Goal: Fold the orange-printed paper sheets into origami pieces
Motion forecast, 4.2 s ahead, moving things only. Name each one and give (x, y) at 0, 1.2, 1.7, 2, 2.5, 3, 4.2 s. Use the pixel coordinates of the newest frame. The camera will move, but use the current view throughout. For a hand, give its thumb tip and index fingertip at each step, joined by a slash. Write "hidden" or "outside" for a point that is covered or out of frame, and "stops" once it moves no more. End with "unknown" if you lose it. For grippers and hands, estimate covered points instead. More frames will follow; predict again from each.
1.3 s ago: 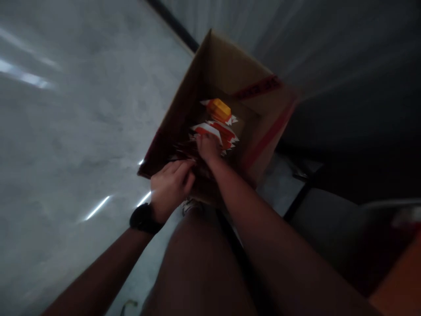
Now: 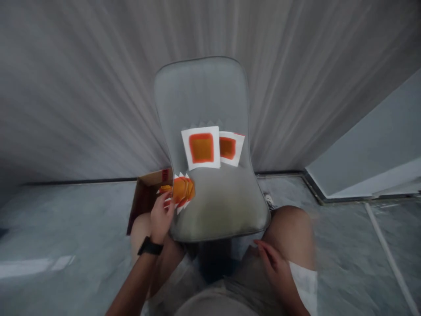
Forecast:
bunch of folded orange origami pieces: (179, 190) (181, 186) (178, 188) (177, 189) (170, 189) (165, 194) (171, 231)
left hand: (174, 199)/(172, 192) (187, 189)/(180, 189) unknown
right hand: (259, 245)/(253, 242) (244, 239)/(237, 235) (243, 239)/(237, 235) (243, 238)/(237, 235) (242, 239)/(237, 236) (240, 235)/(234, 232) (165, 224)/(170, 225)

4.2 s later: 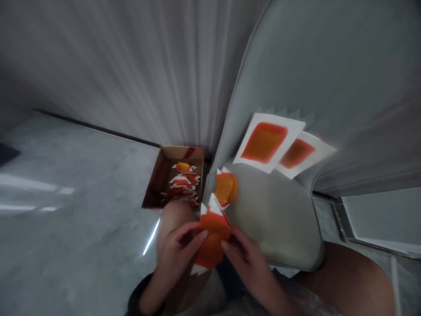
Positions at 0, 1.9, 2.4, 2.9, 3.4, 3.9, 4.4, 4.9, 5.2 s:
bunch of folded orange origami pieces: (211, 237) hidden hidden (182, 178) stops
thin stack of orange-printed sheets: (265, 142) (265, 142) (265, 142) (265, 142) (265, 142) (265, 142) (259, 140) (290, 163) (293, 216)

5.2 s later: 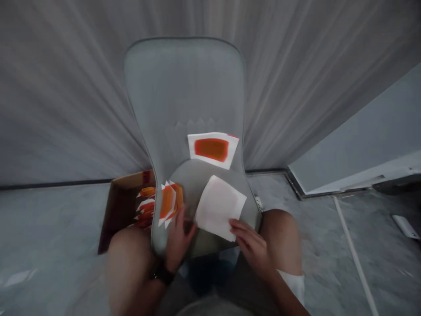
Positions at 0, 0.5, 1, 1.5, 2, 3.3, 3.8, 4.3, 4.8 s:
thin stack of orange-printed sheets: (220, 207) (225, 225) (217, 215) (188, 146) (181, 146) (191, 148) (190, 152) stops
orange-printed paper sheet: hidden (226, 223) (222, 207) (225, 199) (220, 204) (218, 226) (219, 225) (221, 215) (223, 213)
left hand: (193, 223)/(185, 207) (207, 236)/(210, 227) (204, 208)/(201, 216) (178, 149)/(179, 156) (177, 162)/(163, 151) (187, 133)/(180, 133) (183, 139)/(178, 129) (166, 206)/(162, 207) (168, 212)/(168, 216)
right hand: (237, 234)/(228, 232) (254, 202)/(249, 198) (248, 184)/(244, 182) (254, 189)/(251, 189) (246, 190)/(243, 189) (243, 218)/(241, 224) (243, 217)/(241, 222) (216, 190)/(216, 182) (178, 200)/(177, 198)

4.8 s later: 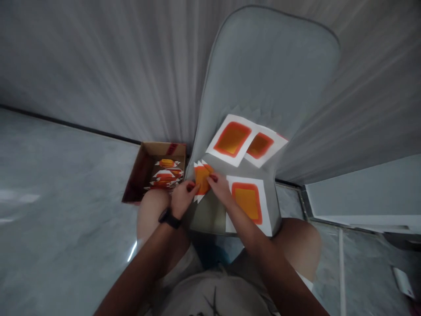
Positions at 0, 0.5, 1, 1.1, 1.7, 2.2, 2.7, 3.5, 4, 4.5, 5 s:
folded orange origami piece: (204, 178) (207, 180) (229, 182) (228, 183) (224, 183) hidden hidden hidden hidden hidden hidden
orange-printed paper sheet: (247, 204) (247, 204) (247, 204) (247, 204) (247, 204) (247, 204) (247, 204) (241, 205) (258, 211) (251, 233) (245, 216)
left hand: (199, 184)/(196, 188) (199, 182)/(197, 184) (205, 181)/(195, 177) (207, 181)/(199, 177) (212, 180)/(208, 179) (206, 178)/(200, 175) (195, 174)/(191, 170) (222, 202)/(218, 193) (237, 204)/(227, 177) (222, 227)/(232, 227) (224, 223)/(226, 221)
right hand: (208, 177)/(207, 175) (212, 177)/(210, 176) (235, 180)/(232, 179) (234, 181)/(232, 179) (231, 182)/(226, 180) (217, 175)/(214, 178) (282, 210)/(276, 208) (257, 197)/(257, 195) (283, 221)/(278, 217) (275, 241)/(270, 238) (265, 234)/(259, 232)

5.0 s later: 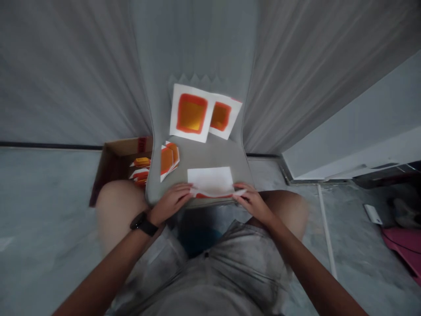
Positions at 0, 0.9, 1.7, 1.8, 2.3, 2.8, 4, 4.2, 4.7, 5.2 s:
orange-printed paper sheet: (211, 183) (208, 181) (207, 181) (207, 181) (208, 181) (208, 180) (212, 180) (210, 181) (209, 176) (206, 172)
left hand: (191, 195)/(196, 194) (200, 194)/(204, 184) (200, 194)/(204, 182) (200, 194)/(204, 182) (200, 194)/(203, 179) (199, 195)/(202, 180) (194, 208)/(196, 191) (196, 203)/(198, 187) (199, 188)/(202, 185) (202, 184)/(208, 176)
right hand: (234, 195)/(230, 196) (218, 187)/(217, 177) (218, 186)/(216, 175) (218, 186)/(216, 174) (217, 186)/(217, 173) (200, 204)/(200, 183) (226, 197)/(230, 182) (223, 195)/(226, 179) (223, 188)/(221, 180) (219, 164)/(218, 163)

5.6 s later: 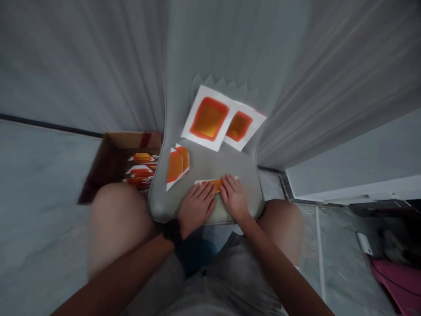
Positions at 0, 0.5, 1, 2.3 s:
left hand: (215, 200)/(219, 188) (215, 200)/(218, 187) (209, 206)/(208, 186) (205, 202)/(206, 183)
right hand: (222, 187)/(220, 177) (223, 188)/(222, 177) (229, 193)/(235, 177) (234, 193)/(235, 182)

